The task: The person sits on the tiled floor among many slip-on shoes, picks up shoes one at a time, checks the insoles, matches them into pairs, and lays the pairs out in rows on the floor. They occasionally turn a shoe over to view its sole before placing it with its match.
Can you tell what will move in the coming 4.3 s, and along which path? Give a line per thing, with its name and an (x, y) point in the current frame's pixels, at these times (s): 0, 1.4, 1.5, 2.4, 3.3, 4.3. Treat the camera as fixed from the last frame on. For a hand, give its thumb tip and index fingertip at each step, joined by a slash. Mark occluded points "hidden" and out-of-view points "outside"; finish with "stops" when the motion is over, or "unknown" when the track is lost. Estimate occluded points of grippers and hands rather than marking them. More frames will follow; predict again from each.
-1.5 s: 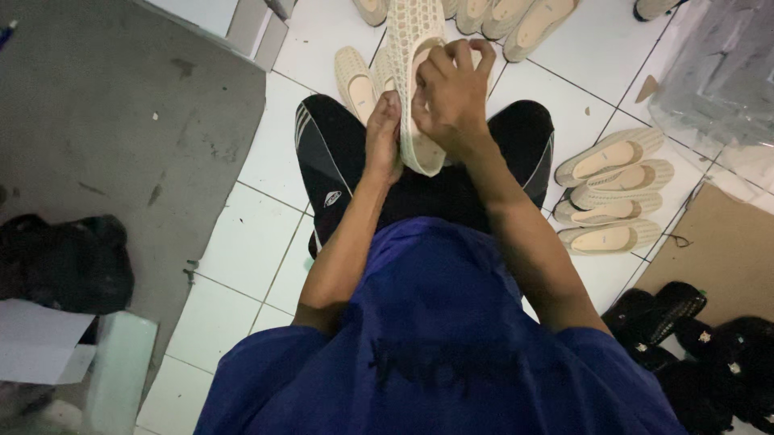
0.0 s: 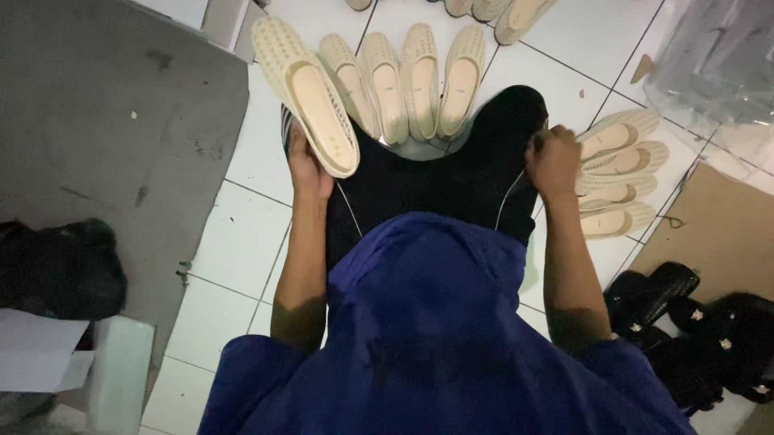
cream woven slip-on shoe: (307, 97) (536, 102) (535, 102) (543, 104) (451, 232) (517, 34)
cream woven slip-on shoe: (522, 18) (522, 18) (522, 18) (522, 18) outside (468, 21)
pair of cream woven shoes: (368, 85) (368, 85) (368, 85) (370, 78) (391, 74) (391, 74)
left hand: (297, 125)/(310, 108) (394, 134)/(379, 121) (394, 135)/(380, 122) (396, 129)/(375, 103) (513, 51)/(503, 36) (440, 114)/(444, 96)
right hand: (533, 141)/(537, 139) (501, 164)/(523, 137) (501, 163)/(522, 137) (505, 160)/(528, 136) (508, 264)/(497, 231) (514, 122)/(495, 116)

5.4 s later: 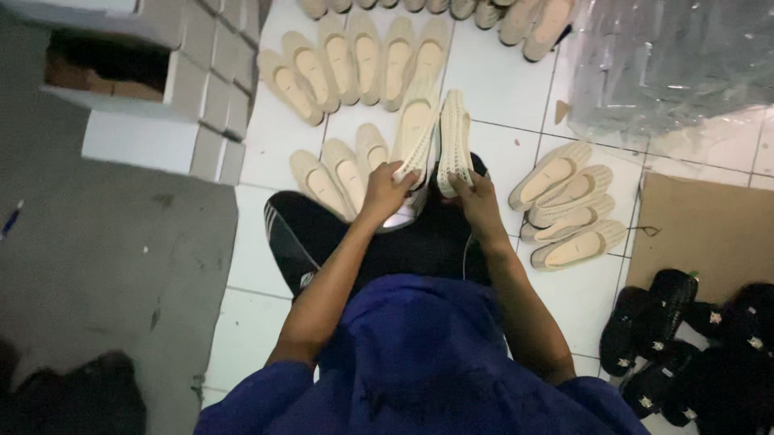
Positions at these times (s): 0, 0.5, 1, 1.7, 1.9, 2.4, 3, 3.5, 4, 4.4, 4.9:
cream woven slip-on shoe: (455, 143) (481, 99) stops
cream woven slip-on shoe: (417, 127) (452, 88) stops
pair of cream woven shoes: (560, 185) (560, 185) (560, 185) (560, 185) (560, 185) (560, 185) (567, 187) (552, 182) (416, 126) (315, 89) (310, 71)
left hand: (419, 173)/(407, 168) (444, 137)/(435, 105) (329, 178)/(291, 176) (340, 175)/(332, 159) (341, 174)/(329, 158) (340, 175)/(322, 162) (288, 214)/(272, 198) (296, 211)/(286, 197) (298, 216)/(288, 205) stops
right hand: (451, 172)/(444, 169) (453, 137)/(470, 113) (492, 206)/(495, 195) (481, 191)/(479, 182) (478, 192)/(485, 188) (491, 222)/(495, 218) (527, 214)/(536, 197) (522, 190)/(545, 196) (418, 182)/(430, 162) (319, 145)/(324, 128) (329, 126)/(321, 96)

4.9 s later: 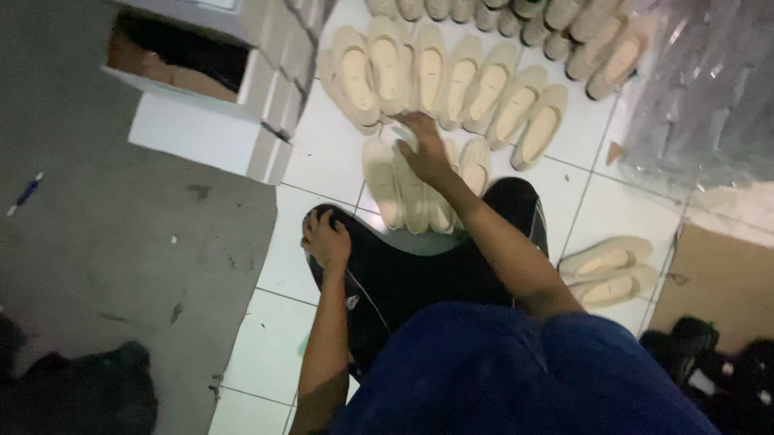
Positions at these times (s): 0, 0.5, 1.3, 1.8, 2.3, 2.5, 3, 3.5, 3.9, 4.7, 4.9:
pair of cream woven shoes: (608, 272) (615, 275) (555, 161) (434, 68) stops
pair of cream woven shoes: (462, 175) (462, 175) (462, 175) (462, 175) (462, 175) (457, 183) (457, 182) (483, 175) (513, 80) (519, 91) (519, 91)
pair of cream woven shoes: (397, 187) (397, 187) (397, 187) (397, 187) (397, 187) (397, 187) (397, 187) (395, 180) (396, 181) (450, 189) (471, 88)
left hand: (340, 220)/(329, 209) (337, 215)/(328, 204) (342, 211)/(333, 199) (342, 212)/(332, 199) (347, 213)/(337, 201) (361, 214)/(355, 197) (426, 229)/(404, 190) (418, 228)/(411, 222) (417, 227)/(409, 215) (444, 233)/(438, 206) (459, 156)/(456, 127)
right hand: (394, 141)/(393, 110) (556, 283)/(599, 273) (555, 184)/(570, 183) (420, 113)/(417, 82) (425, 232)/(423, 206) (428, 233)/(421, 210) (433, 226)/(441, 220) (488, 204)/(504, 171) (483, 113)/(490, 89) (489, 208)/(501, 188) (488, 207)/(500, 189)

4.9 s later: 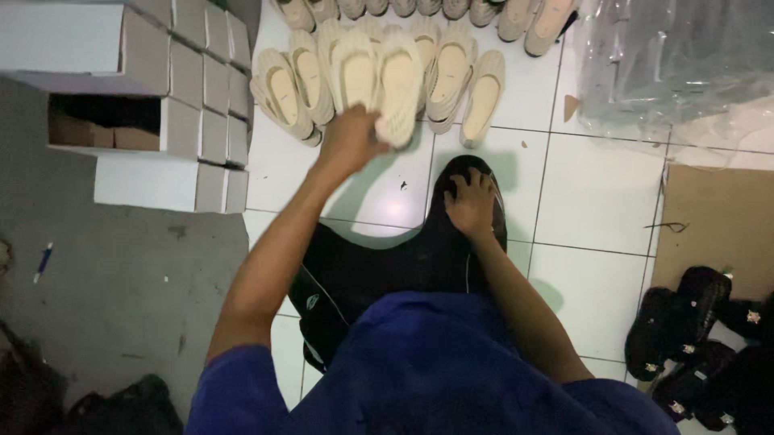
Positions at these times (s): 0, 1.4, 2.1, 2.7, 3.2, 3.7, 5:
pair of cream woven shoes: (376, 82) (379, 54) stops
left hand: (387, 150)/(378, 122) (311, 242)/(285, 232) (308, 223)/(278, 220) (310, 226)/(282, 224) (305, 234)/(278, 234) (304, 238)/(279, 238) (298, 227)/(282, 235)
right hand: (444, 192)/(454, 171) (447, 183)/(472, 156) (445, 176)/(475, 150) (451, 186)/(480, 161) (472, 35)/outside (489, 34)/(497, 16) (425, 40)/outside

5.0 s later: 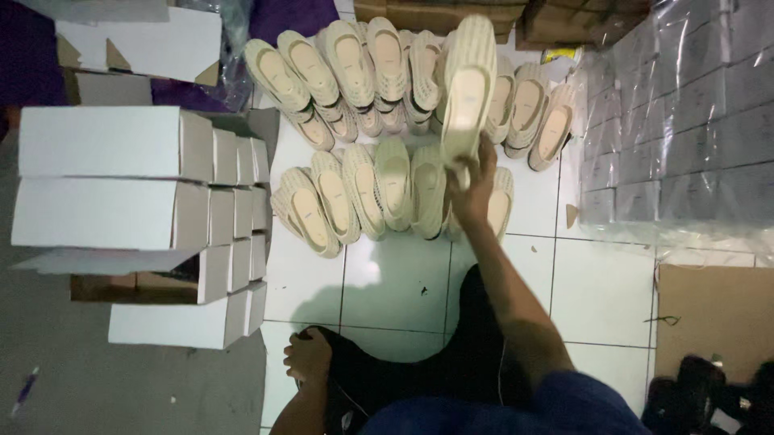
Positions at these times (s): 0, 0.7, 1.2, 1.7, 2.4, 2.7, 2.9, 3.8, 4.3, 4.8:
cream woven slip-on shoe: (467, 94) (400, 259) (447, 292) (453, 298) (466, 299) (476, 295) (479, 294) (399, 267) (391, 288) (392, 284)
left hand: (311, 327)/(293, 334) (376, 290)/(427, 278) (404, 320)/(449, 313) (450, 352)/(454, 326) (474, 354)/(466, 329) (480, 345)/(468, 330) (481, 349)/(469, 328) (358, 315)/(396, 277) (317, 321)/(399, 273) (327, 299)/(406, 276)
right hand: (447, 172)/(476, 141) (425, 378)/(446, 370) (446, 332)/(451, 293) (454, 320)/(456, 293) (468, 320)/(465, 302) (481, 319)/(480, 303) (485, 318)/(485, 300) (434, 408)/(432, 341) (429, 426)/(455, 351) (436, 413)/(444, 344)

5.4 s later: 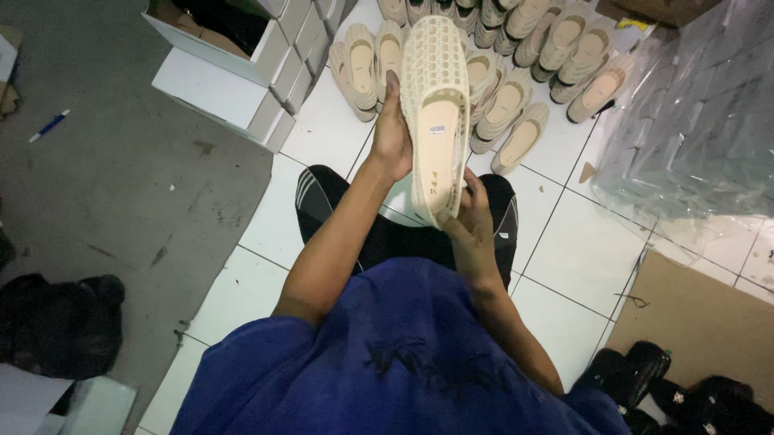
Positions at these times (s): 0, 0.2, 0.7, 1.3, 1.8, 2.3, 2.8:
cream woven slip-on shoe: (435, 121) (451, 129) (419, 183) (419, 183) (418, 181) (479, 177) outside
left hand: (388, 76)/(442, 69) (390, 122)/(409, 117) (337, 252)/(329, 235) (366, 235)/(360, 219) (354, 228)/(345, 210) (352, 222)/(343, 206) (351, 221)/(343, 206)
right hand: (436, 214)/(460, 167) (447, 213)/(464, 181) (512, 231)/(514, 220) (516, 245)/(511, 243) (411, 225)/(423, 213) (483, 180)/(494, 174) (551, 3)/outside

